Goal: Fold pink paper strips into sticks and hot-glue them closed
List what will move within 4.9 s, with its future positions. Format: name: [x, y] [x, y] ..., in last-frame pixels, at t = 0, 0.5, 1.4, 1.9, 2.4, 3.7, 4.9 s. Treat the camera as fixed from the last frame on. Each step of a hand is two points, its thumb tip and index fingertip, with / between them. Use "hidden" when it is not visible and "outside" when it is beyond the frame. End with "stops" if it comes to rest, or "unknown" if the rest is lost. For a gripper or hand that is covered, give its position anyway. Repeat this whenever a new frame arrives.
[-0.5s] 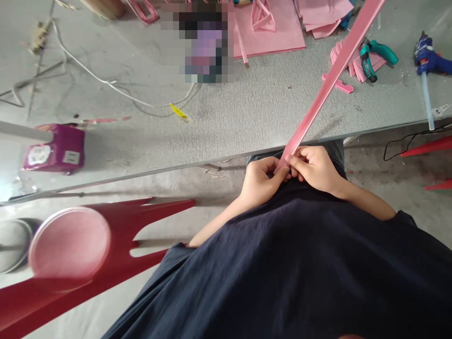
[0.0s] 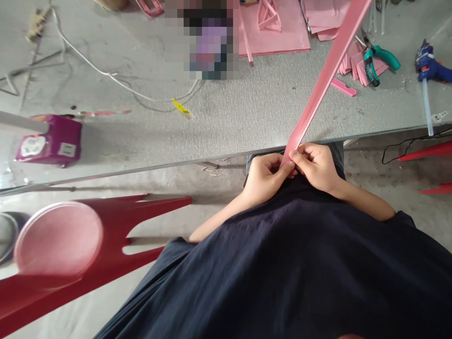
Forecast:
long folded pink paper strip: [323, 83] [332, 81] [345, 92] [342, 110] [335, 116] [321, 130] [291, 140]
left hand: [298, 161]/[291, 174] [297, 163]/[290, 174] [307, 158]/[299, 169] [300, 164]/[295, 174] [317, 154]/[304, 162] [300, 164]/[292, 171] [273, 141]/[274, 137]
right hand: [282, 151]/[295, 166] [287, 146]/[298, 166] [312, 133]/[310, 159] [335, 120]/[320, 146] [331, 120]/[319, 143] [349, 105]/[337, 129] [301, 139]/[294, 143]

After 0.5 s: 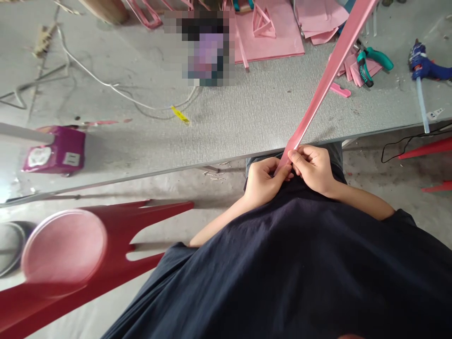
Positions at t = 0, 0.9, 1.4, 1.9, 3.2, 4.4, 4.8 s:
long folded pink paper strip: [326, 82] [339, 93] [337, 110] [330, 116] [317, 131] [289, 141] [287, 140]
left hand: [295, 164]/[289, 175] [305, 159]/[297, 170] [298, 165]/[293, 175] [314, 155]/[301, 163] [298, 165]/[290, 173] [271, 143]/[272, 139] [267, 142]/[274, 145]
right hand: [283, 148]/[296, 167] [307, 134]/[307, 160] [330, 121]/[317, 146] [326, 121]/[316, 143] [343, 106]/[333, 129] [298, 140]/[292, 144] [298, 141]/[292, 145]

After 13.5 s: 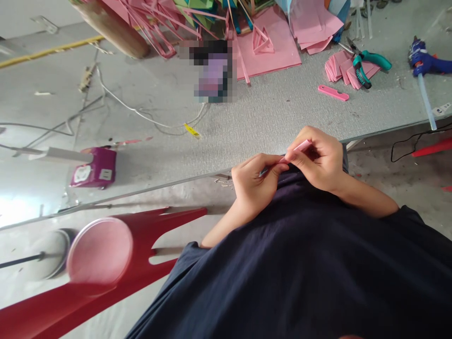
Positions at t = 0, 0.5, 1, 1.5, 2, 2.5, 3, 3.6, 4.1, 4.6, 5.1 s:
long folded pink paper strip: [286, 159] [286, 156] [303, 145] [316, 124] [330, 99] [331, 100] [320, 92] [327, 85] [349, 83] [346, 83] [335, 108]
left hand: [283, 159]/[285, 165] [279, 158]/[282, 164] [271, 167]/[276, 170] [274, 170]/[280, 171] [277, 172]/[283, 172] [284, 179]/[284, 179] [291, 175]/[289, 176] [281, 166]/[288, 162] [286, 164]/[291, 172] [289, 164]/[295, 169] [294, 163]/[299, 169]
right hand: [279, 163]/[290, 160] [277, 160]/[284, 162] [298, 132]/[305, 145] [291, 133]/[300, 144] [274, 151]/[285, 155] [274, 168]/[283, 166] [274, 164]/[284, 164] [274, 158]/[284, 156] [275, 162]/[287, 165] [279, 154]/[290, 160] [287, 148]/[297, 158]

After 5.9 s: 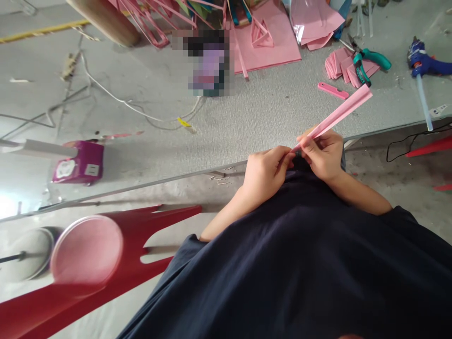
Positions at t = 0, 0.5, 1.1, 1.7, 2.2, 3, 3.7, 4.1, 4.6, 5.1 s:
long folded pink paper strip: [311, 137] [297, 146] [284, 155] [272, 164] [272, 165] [270, 162] [264, 145] [262, 146] [264, 142] [260, 148]
left hand: [291, 154]/[293, 163] [286, 151]/[290, 160] [290, 152]/[290, 159] [290, 150]/[291, 155] [286, 154]/[287, 163] [278, 156]/[285, 159] [276, 141]/[284, 141] [277, 153]/[279, 140] [272, 161]/[265, 136] [223, 155]/[228, 157]
right hand: [298, 137]/[301, 148] [300, 141]/[298, 141] [305, 134]/[303, 144] [301, 133]/[303, 146] [304, 132]/[300, 147] [301, 130]/[307, 135] [304, 133]/[303, 140] [306, 137]/[294, 142] [283, 159]/[275, 140] [285, 157]/[280, 143]

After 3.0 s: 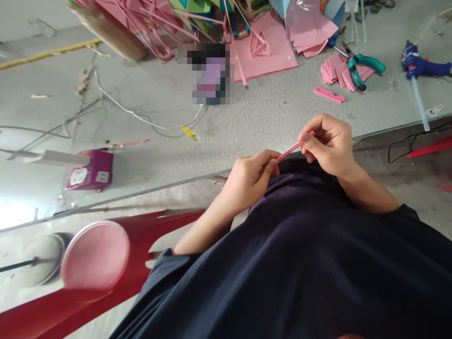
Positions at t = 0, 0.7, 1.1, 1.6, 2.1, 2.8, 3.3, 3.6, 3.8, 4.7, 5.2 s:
long folded pink paper strip: [268, 167] [263, 149] [261, 150] [263, 147] [259, 153] [261, 156] [256, 102] [285, 111] [292, 149] [275, 163] [261, 126]
left hand: [276, 161]/[284, 162] [275, 145]/[283, 145] [276, 157]/[278, 145] [272, 165]/[264, 141] [224, 160]/[229, 163] [232, 154]/[233, 158] [289, 139]/[285, 109] [285, 128]/[296, 131] [287, 152]/[292, 164] [284, 158]/[283, 172] [283, 105]/[280, 111]
right hand: [296, 135]/[303, 140] [301, 138]/[301, 143] [304, 141]/[292, 146] [282, 163]/[274, 145] [284, 161]/[279, 147] [291, 148]/[291, 154] [288, 147]/[285, 153] [288, 149]/[290, 151] [306, 135]/[304, 134] [341, 117]/[337, 120] [417, 77]/[421, 71]

